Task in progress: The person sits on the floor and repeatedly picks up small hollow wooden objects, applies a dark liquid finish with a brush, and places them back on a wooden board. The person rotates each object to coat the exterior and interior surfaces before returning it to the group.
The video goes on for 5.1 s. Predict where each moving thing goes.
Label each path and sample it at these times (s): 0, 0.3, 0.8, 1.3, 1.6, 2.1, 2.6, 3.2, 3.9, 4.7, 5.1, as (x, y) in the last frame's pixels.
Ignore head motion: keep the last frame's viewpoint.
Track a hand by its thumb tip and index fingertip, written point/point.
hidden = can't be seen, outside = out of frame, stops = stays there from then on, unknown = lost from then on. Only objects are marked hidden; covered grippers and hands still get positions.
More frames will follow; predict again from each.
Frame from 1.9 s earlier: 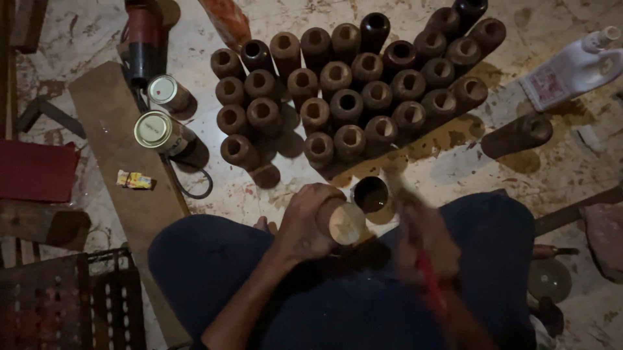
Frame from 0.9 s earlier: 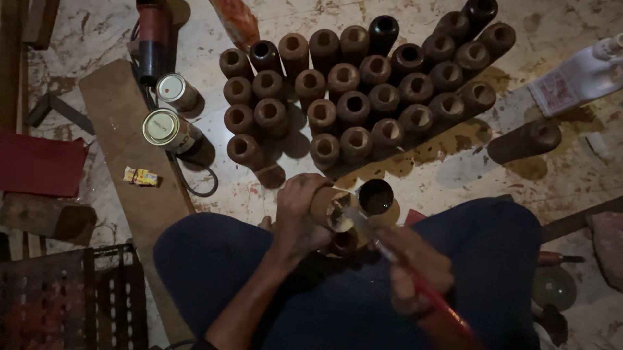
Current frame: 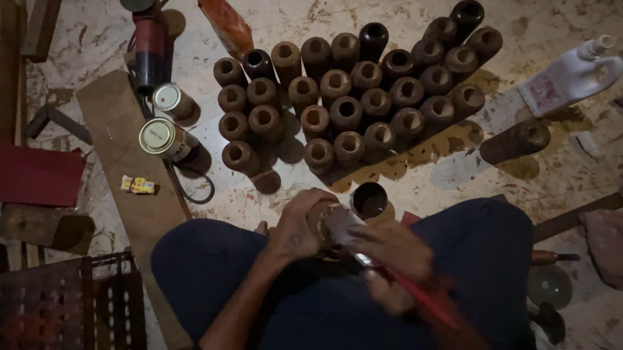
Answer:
red-handled paintbrush: (385, 270) (428, 269) (406, 216) (409, 215) (440, 188) (379, 178) (387, 178) (384, 186) (410, 213) (399, 234) (383, 248)
hollow wooden cylinder: (328, 222) (329, 222) (327, 226) (325, 223) (322, 229) (321, 249) (331, 242) (326, 253) (322, 246) (309, 239) (313, 238)
left hand: (340, 244)/(336, 201) (341, 242)/(335, 204) (338, 242)/(333, 206) (337, 238)/(327, 204) (334, 235)/(326, 210) (338, 250)/(315, 229) (346, 250)/(328, 221) (342, 266)/(325, 229) (322, 262)/(317, 225) (327, 241)/(301, 219) (330, 240)/(304, 220)
right hand: (376, 265)/(363, 242) (412, 259)/(389, 246) (395, 213)/(383, 207) (398, 211)/(389, 205) (426, 186)/(410, 187) (363, 185)/(353, 181) (372, 188)/(365, 184) (362, 204)/(359, 199) (359, 220)/(357, 207) (352, 228)/(347, 218) (351, 242)/(347, 232)

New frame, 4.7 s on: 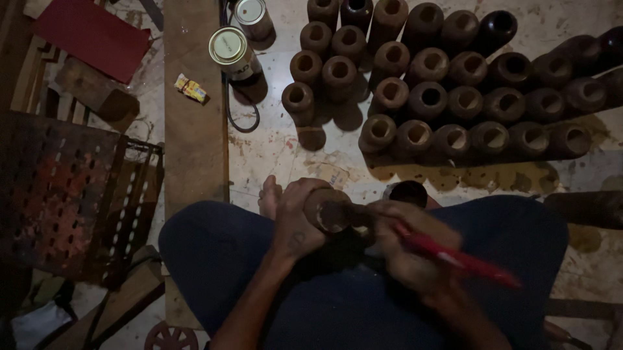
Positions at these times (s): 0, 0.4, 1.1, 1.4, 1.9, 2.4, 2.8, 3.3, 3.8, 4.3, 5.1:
red-handled paintbrush: (423, 246) (402, 252) (416, 241) (413, 236) (426, 222) (440, 216) (415, 205) (435, 189) (471, 170) (497, 159) (451, 172)
hollow wooden cylinder: (327, 210) (330, 211) (331, 209) (328, 207) (322, 206) (328, 203) (331, 204) (305, 185) (316, 120) (326, 111) (324, 110)
left hand: (343, 219)/(327, 188) (346, 219)/(330, 190) (344, 218)/(329, 188) (338, 215)/(327, 185) (341, 216)/(321, 182) (336, 218)/(324, 184) (342, 225)/(326, 187) (323, 205)/(289, 166) (314, 135)/(321, 105) (317, 120)/(317, 93) (389, 31)/(380, 4)
right hand: (379, 220)/(377, 207) (373, 232)/(371, 221) (376, 221)/(374, 207) (377, 224)/(373, 212) (379, 215)/(378, 208) (403, 207)/(401, 197) (385, 211)/(372, 207) (409, 205)/(401, 205) (466, 160)/(452, 166) (496, 156)/(477, 150) (447, 166)/(429, 165)

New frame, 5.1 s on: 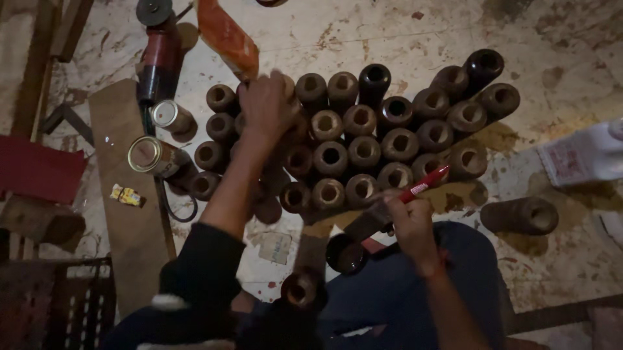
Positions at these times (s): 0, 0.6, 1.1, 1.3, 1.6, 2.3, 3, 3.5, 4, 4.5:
red-handled paintbrush: (397, 201) (377, 206) (380, 226) (384, 223) (397, 214) (387, 245) (400, 235) (401, 237) (394, 239) (373, 248)
hollow wooden cylinder: (288, 122) (265, 119) (257, 240) (275, 241) (276, 251) (304, 272) (306, 266) (303, 261) (306, 265) (306, 271)
left hand: (299, 93)/(284, 74) (252, 107)/(243, 101) (273, 273)/(264, 225) (302, 267)/(278, 224) (307, 265)/(287, 224) (328, 280)/(320, 245) (328, 270)/(316, 239) (324, 266)/(311, 237) (326, 271)/(318, 241) (321, 282)/(318, 248)
right hand: (390, 197)/(376, 198) (364, 215)/(365, 205) (366, 226)/(380, 217) (370, 225)/(380, 215) (381, 218)/(390, 210) (382, 244)/(378, 251) (387, 233)/(386, 246) (390, 233)/(389, 238) (390, 236)/(391, 244) (371, 246)/(365, 244)

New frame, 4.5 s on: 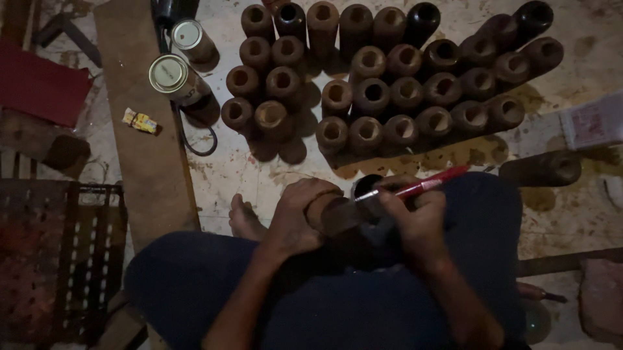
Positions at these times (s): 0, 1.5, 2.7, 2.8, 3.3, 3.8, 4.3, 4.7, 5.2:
red-handled paintbrush: (394, 196) (436, 166) (409, 168) (409, 169) (408, 173) (406, 167) (426, 168) (407, 189) (408, 188)
hollow wooden cylinder: (328, 213) (328, 209) (315, 43) (327, 44) (317, 58) stops
hollow wooden cylinder: (336, 98) (336, 98) (336, 98) (336, 98) (336, 98) (325, 91) (329, 196) (340, 202) (336, 201)
left hand: (338, 227)/(339, 194) (329, 239)/(322, 183) (316, 43)/(307, 17) (321, 53)/(317, 14) (309, 74)/(321, 25) (320, 106)/(305, 73) (340, 201)/(323, 168) (355, 208)/(344, 177) (350, 207)/(335, 175)
right hand: (392, 195)/(386, 193) (444, 155)/(435, 159) (415, 156)/(407, 156) (414, 158)/(404, 160) (412, 164)/(398, 170) (412, 155)/(403, 156) (433, 163)/(420, 166) (398, 192)/(394, 190) (400, 186)/(404, 180)

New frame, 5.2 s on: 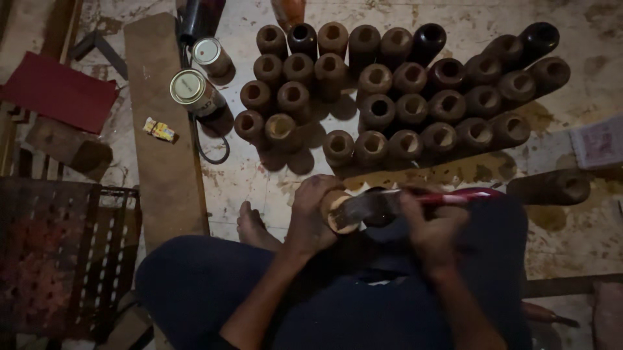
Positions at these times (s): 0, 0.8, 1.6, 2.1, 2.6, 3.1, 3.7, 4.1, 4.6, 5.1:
red-handled paintbrush: (414, 201) (406, 200) (405, 254) (382, 258) (392, 272) (441, 253) (408, 240) (403, 235) (425, 215) (445, 200)
hollow wooden cylinder: (340, 211) (331, 201) (337, 202) (338, 201) (336, 200) (332, 211) (326, 230) (325, 237) (325, 234) (333, 222)
left hand: (356, 218)/(341, 186) (350, 206)/(332, 179) (354, 208)/(336, 180) (357, 209)/(338, 180) (349, 213)/(338, 181) (339, 230)/(344, 197) (298, 233)/(340, 207) (325, 242)/(341, 218) (320, 248)/(335, 212) (317, 260)/(328, 206)
right hand: (406, 199)/(410, 194) (393, 198)/(399, 189) (397, 246)/(400, 230) (368, 257)/(373, 240) (383, 264)/(382, 250) (416, 263)/(410, 246) (411, 262)/(402, 248) (402, 257)/(399, 246) (422, 236)/(414, 227) (456, 213)/(451, 202)

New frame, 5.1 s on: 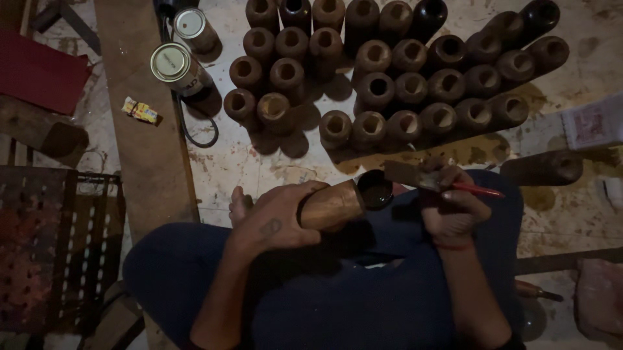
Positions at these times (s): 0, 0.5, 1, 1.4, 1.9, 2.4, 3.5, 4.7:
red-handled paintbrush: (440, 183) (437, 179) (430, 180) (427, 182) (423, 174) (439, 189) (388, 258) (421, 206)
hollow wooden cylinder: (330, 206) (300, 141) (304, 90) (318, 81) stops
hollow wooden cylinder: (336, 128) (336, 128) (336, 128) (333, 125) (309, 149) (309, 181) (326, 186) (322, 213)
left hand: (313, 245)/(323, 191) (310, 180)/(281, 125) (310, 100)/(323, 69) (322, 121)/(329, 87) (309, 157)/(291, 130) (331, 193)/(317, 166) (342, 196)/(323, 164) (330, 228)/(333, 196)
right hand: (451, 195)/(445, 185) (450, 185)/(439, 156) (442, 188)/(434, 162) (440, 188)/(427, 170) (438, 179)/(427, 160) (445, 198)/(429, 177) (379, 251)/(370, 236) (402, 221)/(400, 220)

